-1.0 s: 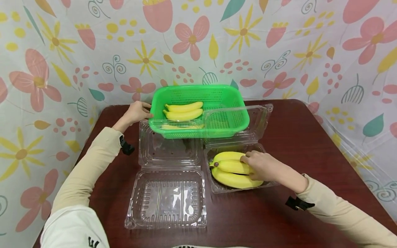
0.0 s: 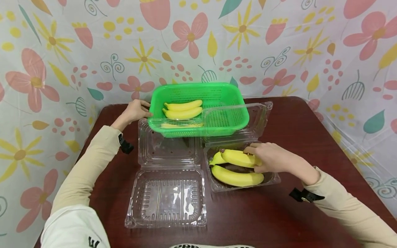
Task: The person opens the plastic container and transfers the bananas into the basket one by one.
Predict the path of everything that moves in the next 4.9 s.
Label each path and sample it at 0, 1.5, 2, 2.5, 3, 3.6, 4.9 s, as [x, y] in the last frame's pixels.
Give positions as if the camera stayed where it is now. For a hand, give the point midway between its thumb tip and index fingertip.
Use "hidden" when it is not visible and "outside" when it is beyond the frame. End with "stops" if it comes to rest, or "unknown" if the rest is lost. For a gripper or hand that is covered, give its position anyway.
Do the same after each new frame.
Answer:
yellow banana: [240, 158] [253, 135] [258, 124] [264, 115] [269, 105] [276, 91] [262, 87]
right hand: [256, 162] [267, 140] [274, 130] [277, 119] [282, 111] [286, 97] [274, 94]

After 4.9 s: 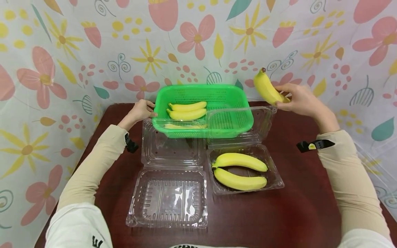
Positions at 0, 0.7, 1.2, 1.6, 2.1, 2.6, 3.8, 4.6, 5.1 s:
yellow banana: [268, 90] [256, 99] [246, 103] [240, 110] [237, 114] [217, 117] stops
right hand: [280, 97] [269, 102] [261, 105] [258, 107] [258, 107] [273, 101] [284, 98] [266, 128] [257, 141]

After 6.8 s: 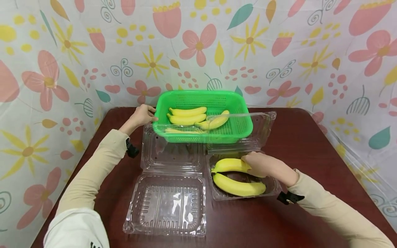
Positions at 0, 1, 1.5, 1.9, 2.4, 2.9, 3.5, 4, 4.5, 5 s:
yellow banana: [239, 165] [239, 166] [239, 169] [239, 168] [239, 167] [241, 165] [243, 163] [243, 162] [244, 158] [246, 148]
right hand: [252, 169] [252, 170] [252, 172] [251, 172] [253, 172] [256, 171] [258, 169] [258, 168] [259, 163] [261, 154]

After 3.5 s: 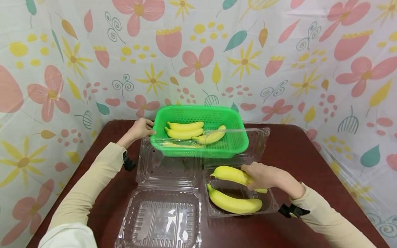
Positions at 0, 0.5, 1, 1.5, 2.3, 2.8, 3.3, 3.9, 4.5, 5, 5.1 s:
yellow banana: [238, 176] [239, 175] [239, 171] [242, 161] [245, 152] [246, 145] [248, 138] [249, 128] [255, 115] [251, 109] [251, 108]
right hand: [253, 182] [253, 181] [254, 176] [256, 167] [259, 157] [260, 152] [261, 144] [262, 135] [266, 121] [263, 115] [262, 113]

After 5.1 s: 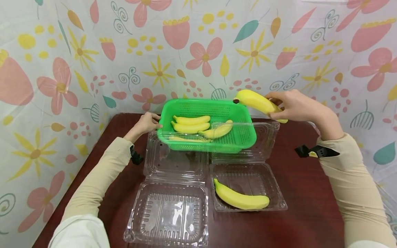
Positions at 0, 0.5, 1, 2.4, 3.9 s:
yellow banana: [261, 103] [265, 97] [265, 104] [250, 121] [226, 137]
right hand: [273, 109] [277, 104] [276, 108] [263, 121] [268, 119]

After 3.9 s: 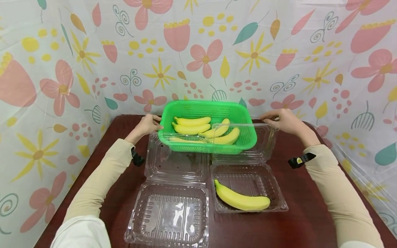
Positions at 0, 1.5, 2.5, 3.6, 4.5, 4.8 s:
clear plastic clamshell container: [244, 166] [244, 166] [244, 166] [244, 166] [243, 172] [243, 177]
right hand: [269, 120] [288, 122] [247, 175] [247, 199] [253, 205] [253, 204]

